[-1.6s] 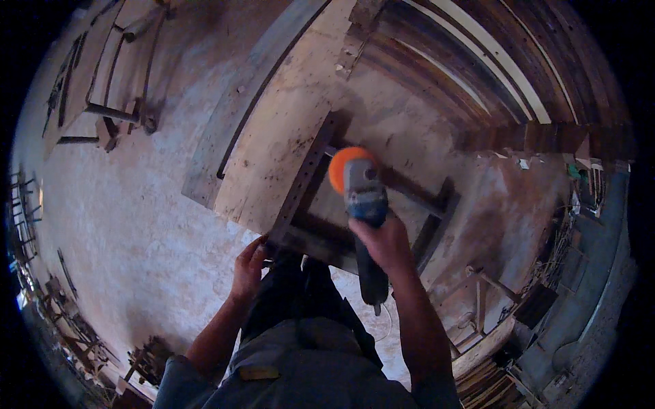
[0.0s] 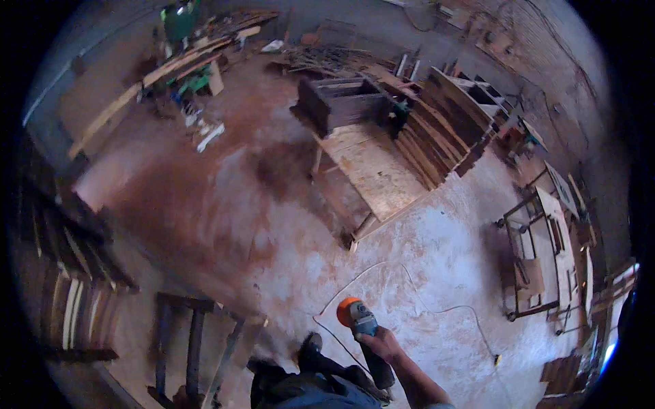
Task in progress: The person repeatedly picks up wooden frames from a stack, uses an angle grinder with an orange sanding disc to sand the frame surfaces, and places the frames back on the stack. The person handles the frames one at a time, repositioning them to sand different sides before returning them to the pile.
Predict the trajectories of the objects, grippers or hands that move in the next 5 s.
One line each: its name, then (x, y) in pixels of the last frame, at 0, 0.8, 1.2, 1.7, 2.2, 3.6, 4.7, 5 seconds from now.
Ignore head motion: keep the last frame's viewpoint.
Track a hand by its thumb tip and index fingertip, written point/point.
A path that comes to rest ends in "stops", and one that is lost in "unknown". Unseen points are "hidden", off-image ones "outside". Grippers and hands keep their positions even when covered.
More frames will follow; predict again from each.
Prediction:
angle grinder with orange sanding disc: (362, 325) (426, 302) (426, 273) (424, 263) (429, 277) hidden hidden (307, 266)
dark wooden frame: (189, 353) (299, 116) (341, 85) (340, 93) (344, 86) hidden hidden hidden
left hand: (187, 390)/(187, 390) (283, 152)/(272, 141) (327, 99)/(323, 93) (333, 105)/(327, 101) (333, 99)/(330, 90) unknown
right hand: (354, 337)/(364, 338) (419, 304)/(418, 306) (423, 271)/(418, 282) (420, 261)/(415, 272) (423, 280)/(417, 288) (343, 277)/(344, 279) (342, 300)/(346, 299) (330, 294)/(332, 297)

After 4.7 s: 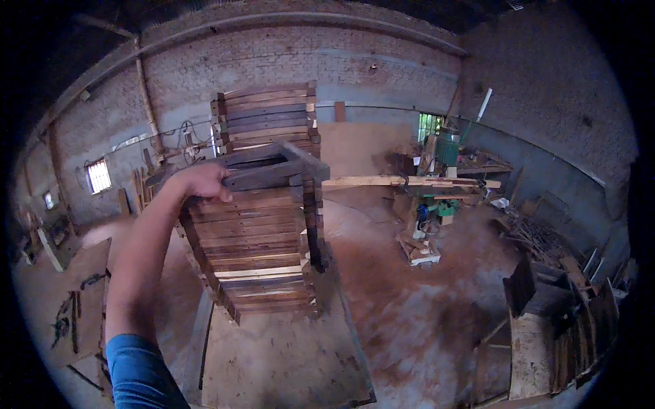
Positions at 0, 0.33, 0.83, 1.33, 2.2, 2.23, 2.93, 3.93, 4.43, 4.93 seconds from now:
angle grinder with orange sanding disc: hidden (442, 405) (438, 396) outside outside outside (363, 394) (355, 366) (285, 381) (271, 378)
dark wooden frame: (246, 169) (249, 201) (280, 376) (284, 383) stops
left hand: (228, 200)/(227, 190) (225, 256)/(222, 237) (277, 407)/(278, 403) outside outside outside outside outside outside outside
right hand: outside outside outside outside outside outside (354, 405)/(363, 404) (346, 375)/(357, 376) (281, 392)/(291, 390) (268, 390)/(278, 387)

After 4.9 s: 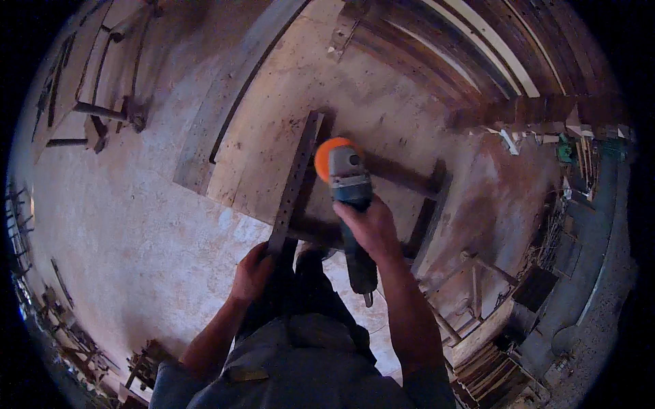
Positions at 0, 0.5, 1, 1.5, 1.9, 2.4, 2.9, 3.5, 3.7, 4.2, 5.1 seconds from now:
angle grinder with orange sanding disc: (349, 184) (314, 263) (407, 278) (438, 325) (430, 327) (424, 315) (405, 281) (443, 225) (446, 207) (381, 178) (342, 198)
dark wooden frame: (360, 204) (360, 207) (362, 204) (356, 200) (386, 181) (346, 154) (360, 180) (350, 183) stops
left hand: (269, 258)/(270, 245) (243, 258)/(244, 248) (308, 267)/(316, 252) (337, 240)/(338, 233) (374, 184)/(417, 167) (358, 127)/(371, 116) (331, 218)/(345, 204) (252, 226)/(244, 202) (252, 229)/(249, 205) (268, 234)/(256, 208) (268, 247)/(257, 223)
right hand: (338, 208)/(349, 201) (313, 292)/(332, 264) (394, 295)/(402, 281) (430, 334)/(424, 329) (420, 338)/(416, 331) (414, 329)/(413, 318) (393, 297)/(398, 291) (431, 238)/(430, 237) (435, 218)/(435, 218) (373, 198)/(381, 194) (331, 228)/(346, 211)

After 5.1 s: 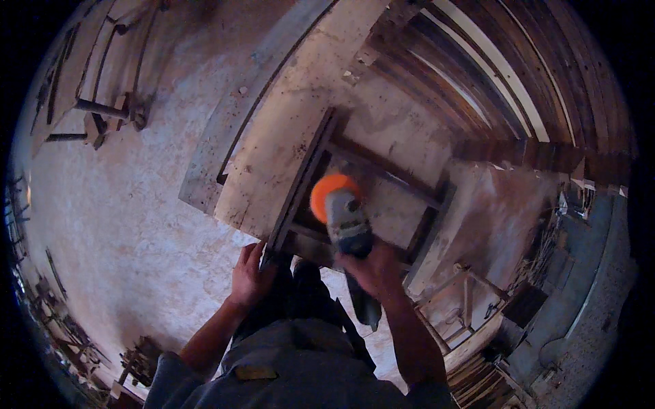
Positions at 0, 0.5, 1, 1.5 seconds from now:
angle grinder with orange sanding disc: (349, 227) (328, 259) (356, 264) (413, 341)
dark wooden frame: (358, 204) (361, 204) (361, 204) (355, 189)
left hand: (272, 265)/(262, 242) (240, 260)/(233, 241) (251, 229)/(254, 209) (293, 222)/(298, 212)
right hand: (338, 257)/(352, 238) (321, 289)/(338, 264) (343, 290)/(363, 272) (402, 349)/(399, 344)

